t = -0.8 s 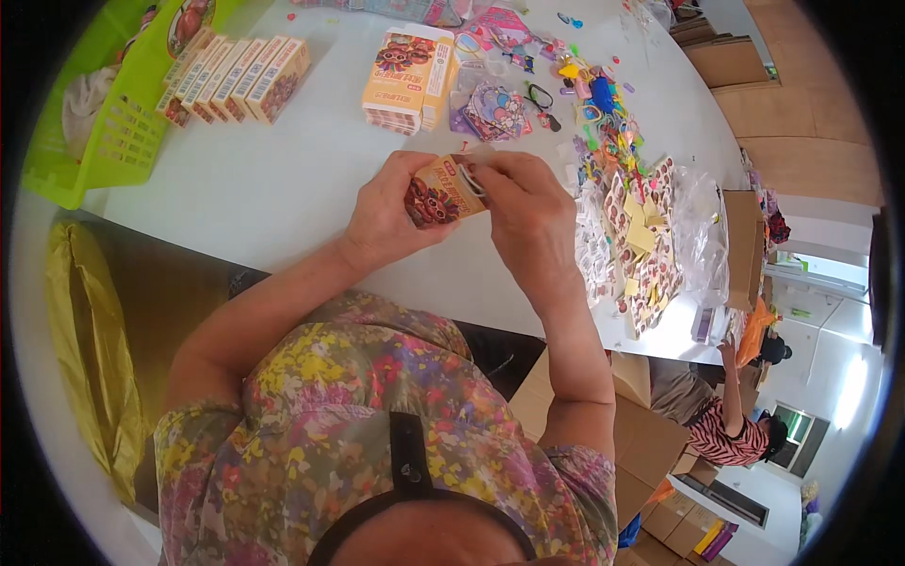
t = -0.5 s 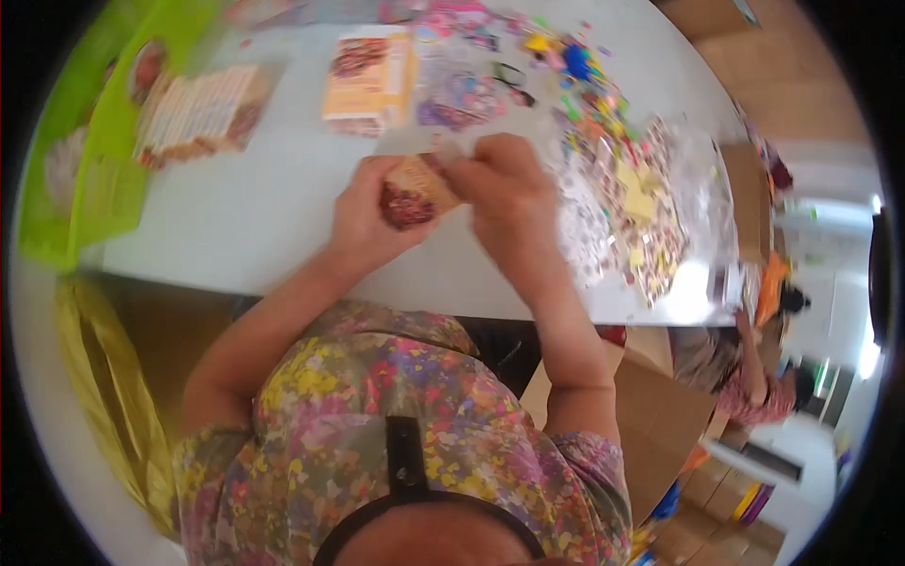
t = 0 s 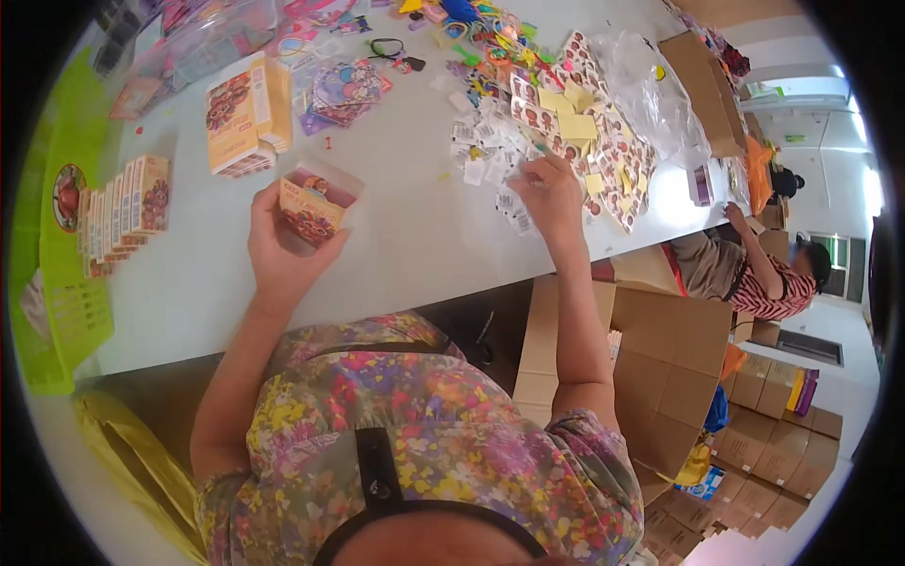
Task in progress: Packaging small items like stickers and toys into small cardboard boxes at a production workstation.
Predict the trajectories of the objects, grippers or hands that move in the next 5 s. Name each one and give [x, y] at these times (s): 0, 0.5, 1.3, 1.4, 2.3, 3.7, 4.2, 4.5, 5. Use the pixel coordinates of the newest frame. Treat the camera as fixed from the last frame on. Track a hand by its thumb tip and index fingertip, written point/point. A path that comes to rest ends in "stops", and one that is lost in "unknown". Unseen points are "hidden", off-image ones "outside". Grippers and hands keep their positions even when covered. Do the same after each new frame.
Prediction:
small orange printed cardboard box: [314, 207] [335, 210] [335, 217] [336, 211] [339, 204] [343, 198] [354, 241] [354, 290] [351, 296]
left hand: [343, 230]/[290, 181] [355, 240]/[312, 182] [356, 244]/[315, 184] [358, 246]/[318, 184] [360, 237]/[316, 177] [366, 220]/[311, 170] [350, 255]/[316, 200] [349, 297]/[331, 250] [329, 264]/[325, 257]
right hand: [517, 179]/[527, 165] [587, 123]/[606, 120] [561, 136]/[561, 135] [557, 138]/[557, 138] [536, 183]/[537, 178] [377, 191]/[356, 168] [378, 216]/[392, 181] [366, 256]/[360, 244] [370, 253]/[364, 251]

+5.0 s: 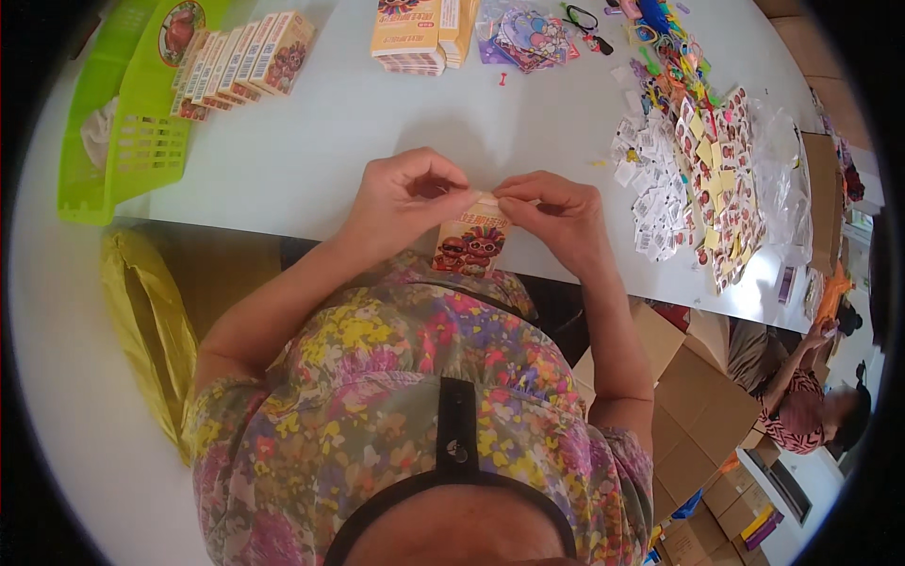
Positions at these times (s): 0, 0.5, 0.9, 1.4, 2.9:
small orange printed cardboard box: [472, 236] [472, 244] [317, 45] hidden hidden
small orange printed cardboard box: [407, 18] [407, 18] [407, 18] [421, 12] [485, 214]
left hand: [463, 196]/[462, 187] [465, 249]/[466, 228] [313, 45]/[286, 28] [323, 41]/[312, 3] [474, 212]/[467, 143]
right hand: [509, 203]/[503, 199] [500, 247]/[503, 226] [509, 191]/[508, 154] [435, 25]/outside [520, 203]/[534, 164]

